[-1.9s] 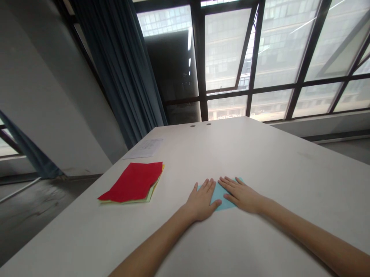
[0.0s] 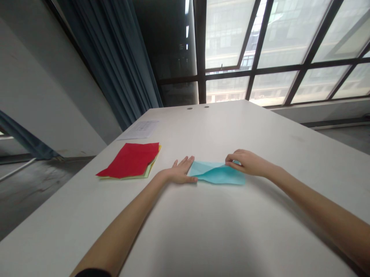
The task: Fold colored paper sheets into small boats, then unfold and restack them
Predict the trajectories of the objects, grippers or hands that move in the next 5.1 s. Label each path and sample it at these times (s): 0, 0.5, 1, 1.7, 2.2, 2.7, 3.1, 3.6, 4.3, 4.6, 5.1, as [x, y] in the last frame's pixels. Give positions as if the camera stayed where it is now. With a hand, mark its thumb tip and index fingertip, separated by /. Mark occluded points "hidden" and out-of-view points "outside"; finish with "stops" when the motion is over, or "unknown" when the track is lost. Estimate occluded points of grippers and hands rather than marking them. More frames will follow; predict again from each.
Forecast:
light blue paper sheet: [217, 173] [218, 173] [223, 185] [218, 167] [218, 167] [216, 170] stops
left hand: [196, 181]/[194, 158] [197, 180]/[194, 158] [197, 180]/[198, 162] [199, 166]/[198, 161] [196, 165]/[198, 161] [187, 164]/[195, 165] [203, 170]/[205, 167] [213, 179]/[209, 162] [200, 186]/[196, 160] [194, 188]/[195, 160] [190, 191]/[195, 160]
right hand: [227, 164]/[227, 166] [235, 151]/[237, 157] [229, 164]/[227, 156] [231, 159]/[238, 160] [234, 159]/[233, 158] [240, 162]/[231, 164] [228, 166]/[222, 166] [220, 180]/[214, 163] [230, 181]/[224, 159] unknown

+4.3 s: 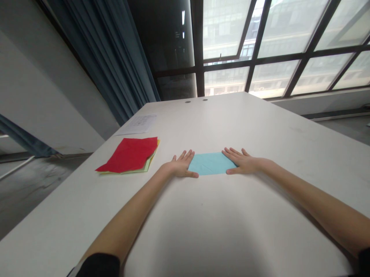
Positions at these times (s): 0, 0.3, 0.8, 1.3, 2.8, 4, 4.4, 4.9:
light blue paper sheet: [212, 163] [213, 163] [213, 164] [213, 161] [221, 153] stops
left hand: [199, 177]/[195, 153] [193, 180]/[193, 153] [189, 182]/[193, 153] [196, 174]/[199, 154] [205, 163]/[207, 161] [202, 163]/[204, 165] [202, 159]/[205, 156] [202, 167]/[203, 156]

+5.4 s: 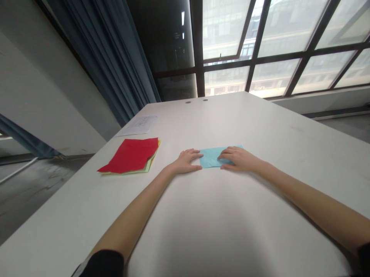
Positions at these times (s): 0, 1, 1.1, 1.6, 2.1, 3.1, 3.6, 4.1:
left hand: [202, 169]/[203, 156] [202, 172]/[203, 152] [203, 168]/[201, 149] [206, 151]/[199, 157] [195, 153]/[194, 150] [186, 154]/[188, 153] [185, 154]/[188, 154] [183, 152]/[187, 154]
right hand: [222, 167]/[219, 160] [223, 161]/[222, 162] [223, 159]/[223, 161] [219, 151]/[222, 154] [231, 137]/[234, 142] [236, 152]/[232, 147] [237, 154]/[233, 151] [241, 153]/[231, 155]

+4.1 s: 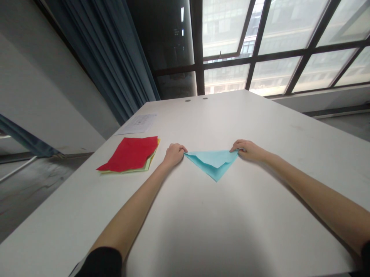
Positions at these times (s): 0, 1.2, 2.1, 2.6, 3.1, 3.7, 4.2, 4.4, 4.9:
light blue paper sheet: [214, 162] [215, 162] [215, 163] [211, 160] [209, 159] [213, 150] [224, 158] [226, 155] [226, 155]
left hand: [182, 151]/[187, 153] [214, 168]/[204, 153] [212, 170]/[200, 151] unknown
right hand: [241, 151]/[231, 153] [223, 183]/[212, 157] [224, 184]/[212, 157] [227, 162]/[220, 149] [228, 153]/[224, 146] [227, 148]/[228, 149] [225, 151]/[223, 153] [225, 148]/[224, 149] [226, 147]/[225, 147]

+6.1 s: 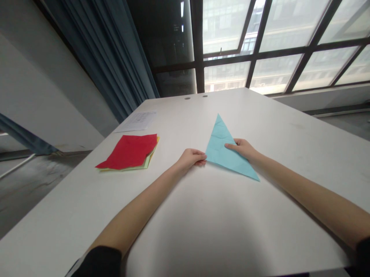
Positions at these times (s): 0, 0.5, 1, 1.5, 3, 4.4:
light blue paper sheet: [225, 153] [225, 154] [222, 157] [218, 165] [218, 178] [203, 155]
left hand: [207, 157]/[206, 157] [207, 158]/[206, 157] [208, 161]/[205, 160] [211, 156]/[209, 154] [196, 141]/[196, 143] [174, 141]/[173, 141]
right hand: [225, 146]/[224, 146] [226, 144]/[225, 145] [224, 145]/[224, 146] [219, 151]/[219, 153] [215, 163]/[217, 165] [233, 155]/[228, 144]

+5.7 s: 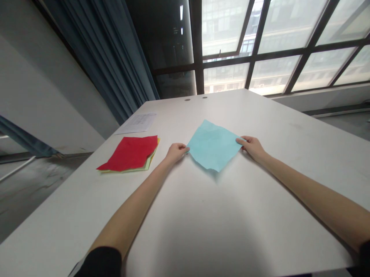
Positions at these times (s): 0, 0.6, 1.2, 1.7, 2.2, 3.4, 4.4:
light blue paper sheet: [214, 145] [214, 148] [216, 154] [217, 151] [219, 160] [214, 151] [213, 151]
left hand: [190, 149]/[188, 152] [195, 151]/[191, 153] [193, 152]/[192, 150] [189, 154]/[193, 152] [190, 153]/[196, 151] [207, 181]/[211, 163] unknown
right hand: [236, 140]/[236, 143] [228, 153]/[235, 132] [232, 151]/[228, 140] [234, 145]/[231, 136] [228, 147]/[223, 139] [223, 163]/[216, 166] [223, 165]/[217, 169]

